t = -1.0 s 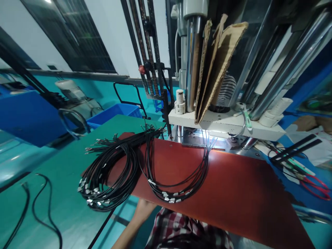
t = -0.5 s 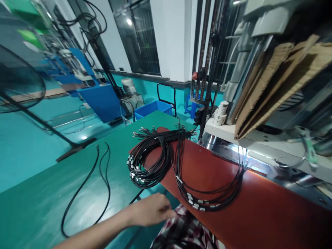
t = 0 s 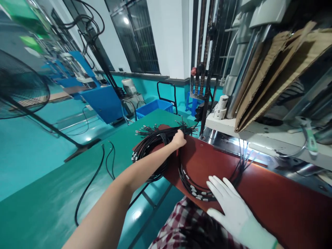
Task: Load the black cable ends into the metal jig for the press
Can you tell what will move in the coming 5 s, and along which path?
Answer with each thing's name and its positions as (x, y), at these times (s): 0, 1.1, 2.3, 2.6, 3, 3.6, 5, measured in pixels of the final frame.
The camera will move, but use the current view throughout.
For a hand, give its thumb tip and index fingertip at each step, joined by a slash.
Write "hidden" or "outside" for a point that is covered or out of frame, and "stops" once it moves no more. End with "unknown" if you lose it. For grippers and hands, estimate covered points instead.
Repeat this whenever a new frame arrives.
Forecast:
small bundle of black cables with white labels: (201, 194) hidden (218, 227) (217, 226) (215, 228) (217, 222) (213, 223)
slotted metal jig bar: (242, 158) (242, 158) (242, 158) (243, 158) (218, 159) (246, 174) (246, 175)
left hand: (183, 142)/(184, 137) outside (239, 156)/(239, 154) (233, 159)/(230, 156) (212, 160)/(207, 164) (250, 168)/(245, 177) (248, 172)/(241, 179)

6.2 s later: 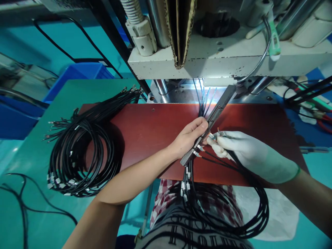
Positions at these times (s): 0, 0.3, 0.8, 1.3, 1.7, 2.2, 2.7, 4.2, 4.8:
slotted metal jig bar: (209, 125) (208, 126) (207, 126) (210, 128) (210, 129) (214, 128) (213, 130) (216, 133) (214, 138)
left hand: (210, 122)/(204, 132) (210, 122)/(205, 131) (210, 123)/(203, 133) (214, 126)/(206, 136) (212, 125)/(206, 136) (216, 133)/(207, 139) (217, 128)/(207, 137) (220, 133)/(207, 140) (222, 135)/(209, 143)
right hand: (214, 137)/(217, 151) (206, 142)/(209, 145) (205, 144)/(210, 149) (216, 142)/(215, 140) (216, 141)/(214, 144) (210, 142)/(215, 152) (226, 139)/(221, 138) (245, 124)/(227, 128) (235, 141)/(233, 137)

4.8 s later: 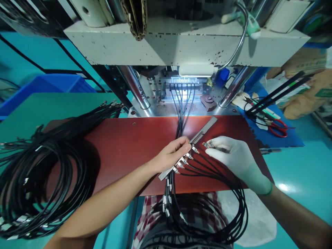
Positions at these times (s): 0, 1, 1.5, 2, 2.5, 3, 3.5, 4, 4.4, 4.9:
slotted metal jig bar: (189, 147) (189, 148) (188, 148) (185, 149) (185, 150) (182, 150) (181, 150) (180, 149) (180, 149) (202, 144)
left hand: (194, 145)/(186, 153) (194, 146)/(186, 153) (193, 146)/(186, 153) (193, 147)/(185, 153) (194, 148)/(185, 153) (194, 146)/(184, 153) (193, 146)/(183, 152) (192, 144)/(182, 152) (192, 144)/(183, 152) (196, 136)/(188, 135)
right hand: (207, 149)/(206, 146) (205, 147)/(201, 147) (201, 143)/(200, 147) (200, 148)/(199, 151) (202, 148)/(202, 149) (192, 156)/(195, 159) (192, 156)/(195, 159) (188, 161)/(192, 159) (189, 161)/(192, 166) (217, 135)/(210, 132)

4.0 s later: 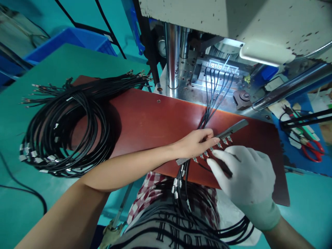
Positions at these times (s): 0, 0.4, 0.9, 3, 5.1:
small bundle of black cables with white labels: (179, 188) (178, 189) (181, 190) (151, 190) (178, 204)
slotted metal jig bar: (213, 141) (213, 141) (233, 142) (240, 130) (229, 126)
slotted metal jig bar: (222, 67) (222, 67) (222, 67) (211, 79) (217, 109)
left hand: (222, 140)/(207, 145) (221, 139)/(207, 144) (225, 133)/(214, 129) (185, 122)/(181, 131) (226, 130)/(222, 127)
right hand: (212, 155)/(215, 154) (212, 156)/(213, 161) (245, 138)/(237, 133) (215, 86)/(217, 86) (291, 174)/(277, 163)

